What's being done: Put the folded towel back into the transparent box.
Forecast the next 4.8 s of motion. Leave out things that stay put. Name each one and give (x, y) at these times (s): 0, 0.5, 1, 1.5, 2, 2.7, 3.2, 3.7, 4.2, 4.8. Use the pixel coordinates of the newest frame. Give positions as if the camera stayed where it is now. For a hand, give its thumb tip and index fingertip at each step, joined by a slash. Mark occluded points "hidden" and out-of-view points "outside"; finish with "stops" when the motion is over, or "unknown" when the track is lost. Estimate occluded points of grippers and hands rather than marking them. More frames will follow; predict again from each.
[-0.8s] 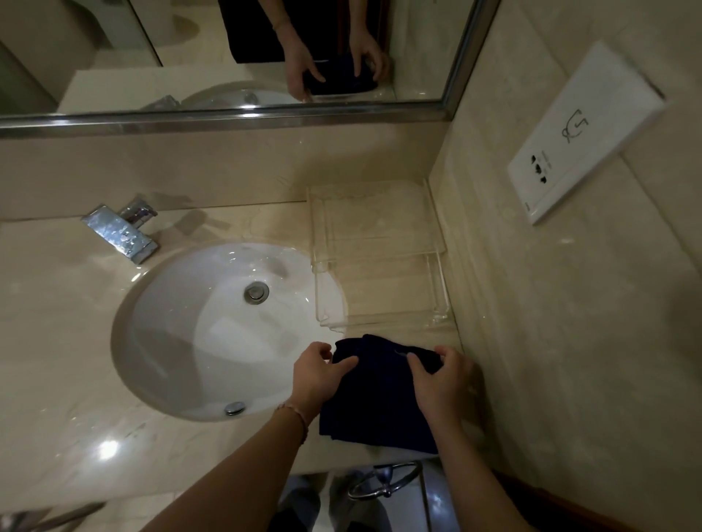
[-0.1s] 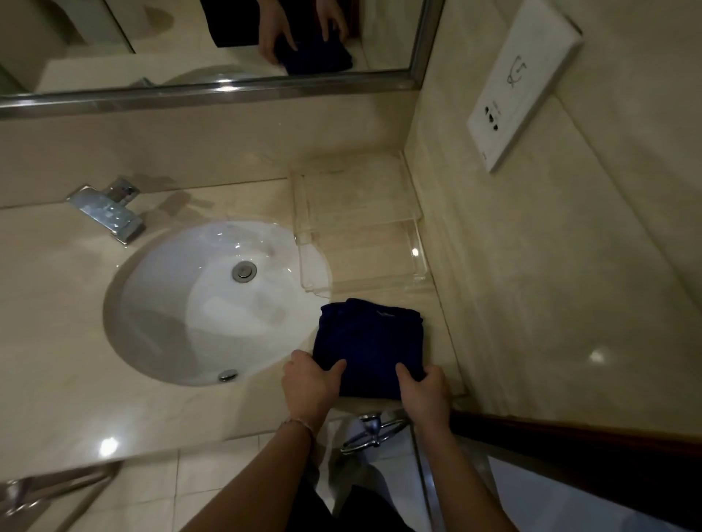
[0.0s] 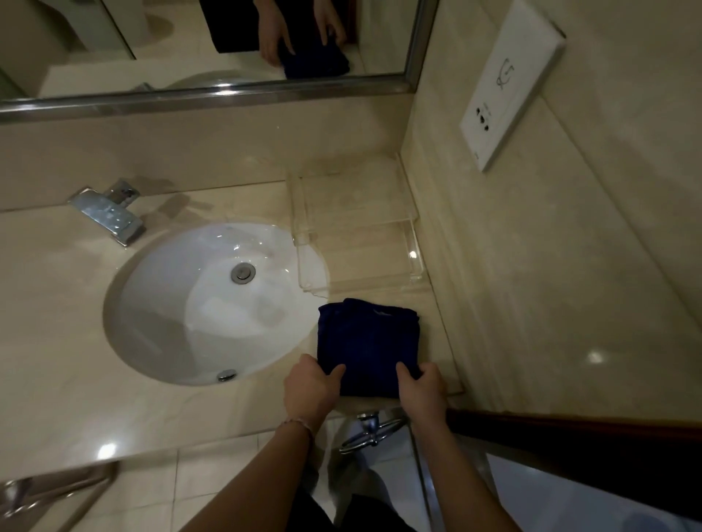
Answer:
dark blue folded towel: (369, 348) (365, 351) (366, 355) (373, 335) (379, 328) (372, 338) (368, 341) (358, 274) (353, 247) (354, 251)
left hand: (341, 363)/(319, 369) (332, 370)/(319, 367) (331, 364)/(310, 357) (333, 315)/(318, 309) (355, 314)/(333, 297) (349, 328)/(330, 318) (342, 329)/(323, 327) (327, 262)/(315, 262) (319, 239)/(309, 237) (342, 261)/(339, 243)
right hand: (397, 363)/(407, 369) (405, 379)/(409, 378) (408, 382)/(418, 381) (412, 333)/(415, 331) (409, 321)/(419, 321) (403, 328)/(412, 329) (399, 328)/(411, 321) (392, 258)/(397, 256) (386, 228)/(394, 226) (368, 251)/(380, 232)

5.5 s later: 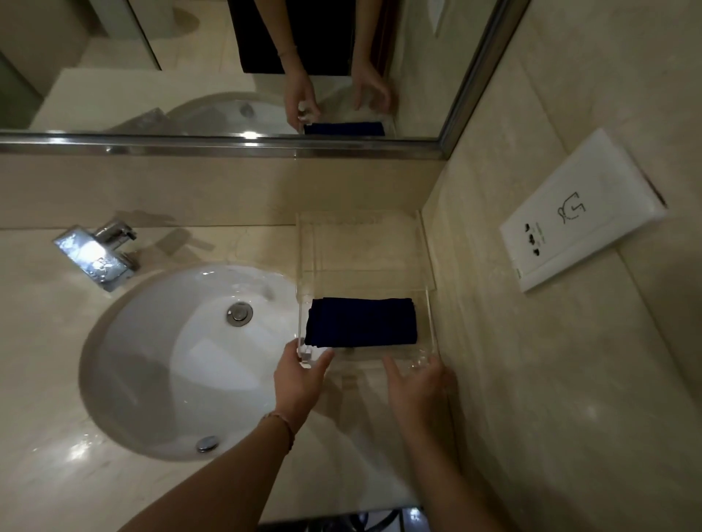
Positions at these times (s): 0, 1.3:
dark blue folded towel: (362, 322) (358, 263)
transparent box drawer: (365, 327) (363, 266)
left hand: (330, 348)/(311, 342) (317, 302)/(306, 301)
right hand: (382, 358)/(425, 353) (389, 277)/(385, 292)

